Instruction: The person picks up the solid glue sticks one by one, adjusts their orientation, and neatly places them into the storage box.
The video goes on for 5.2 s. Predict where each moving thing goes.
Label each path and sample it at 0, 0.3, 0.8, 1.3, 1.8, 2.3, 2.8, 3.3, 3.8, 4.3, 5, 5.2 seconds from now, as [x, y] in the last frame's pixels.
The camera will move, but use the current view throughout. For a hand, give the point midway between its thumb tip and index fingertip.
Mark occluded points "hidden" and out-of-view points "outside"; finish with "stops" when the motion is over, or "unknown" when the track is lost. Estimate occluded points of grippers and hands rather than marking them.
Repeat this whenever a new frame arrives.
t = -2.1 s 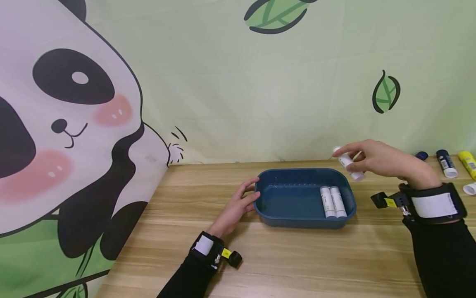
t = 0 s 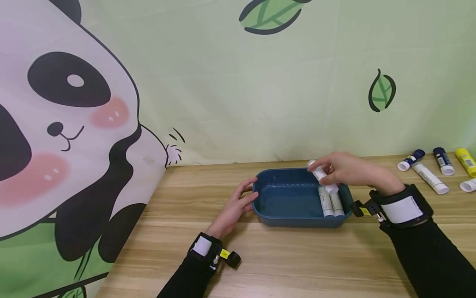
white glue stick: [322, 176] [322, 177] [322, 180] [322, 181] [322, 181] [318, 182] [319, 186] [318, 190] [320, 201] [318, 204] [315, 207] [315, 207]
right hand: [305, 176] [304, 176] [304, 177] [303, 178] [303, 177] [301, 179] [301, 182] [300, 188] [301, 195] [305, 196] [303, 199] [303, 199]

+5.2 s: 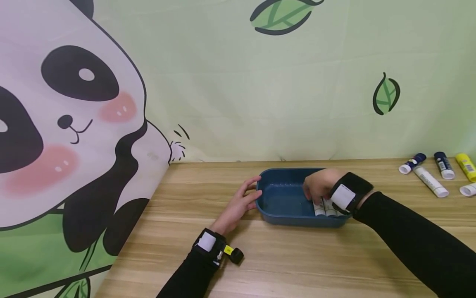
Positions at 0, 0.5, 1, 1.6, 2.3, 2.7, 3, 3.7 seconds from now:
white glue stick: [318, 206] [318, 206] [318, 206] [313, 203] [306, 201] stops

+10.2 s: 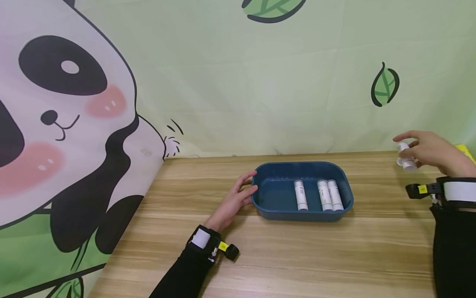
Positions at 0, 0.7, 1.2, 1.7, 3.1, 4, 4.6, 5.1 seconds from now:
white glue stick: [406, 156] [391, 155] [385, 155] [381, 154] [365, 155] [349, 156] [334, 165] [331, 168]
right hand: [383, 147] [370, 147] [363, 147] [359, 146] [343, 148] [328, 149] [314, 158] [310, 161]

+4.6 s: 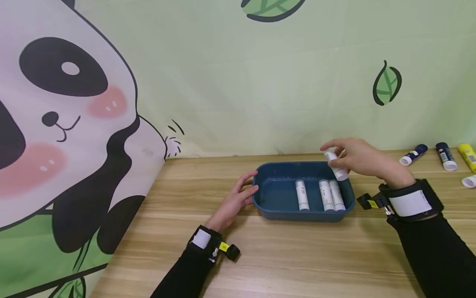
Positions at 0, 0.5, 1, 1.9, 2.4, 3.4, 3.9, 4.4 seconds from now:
white glue stick: [335, 165] [332, 168] [329, 170] [321, 175] [316, 180] [316, 185] [319, 191] [318, 196]
right hand: [315, 158] [311, 161] [308, 163] [303, 168] [297, 173] [298, 179] [300, 184] [299, 189]

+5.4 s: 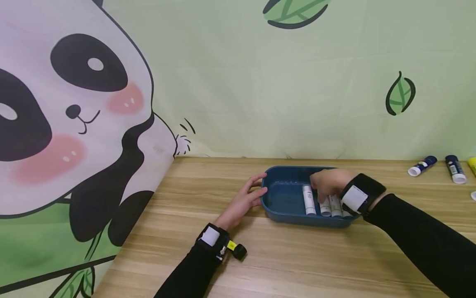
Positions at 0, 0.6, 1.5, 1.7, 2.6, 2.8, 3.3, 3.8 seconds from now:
right hand: [307, 192] [305, 184] [315, 164] [314, 163] [332, 153] [339, 150] [348, 147] [360, 145]

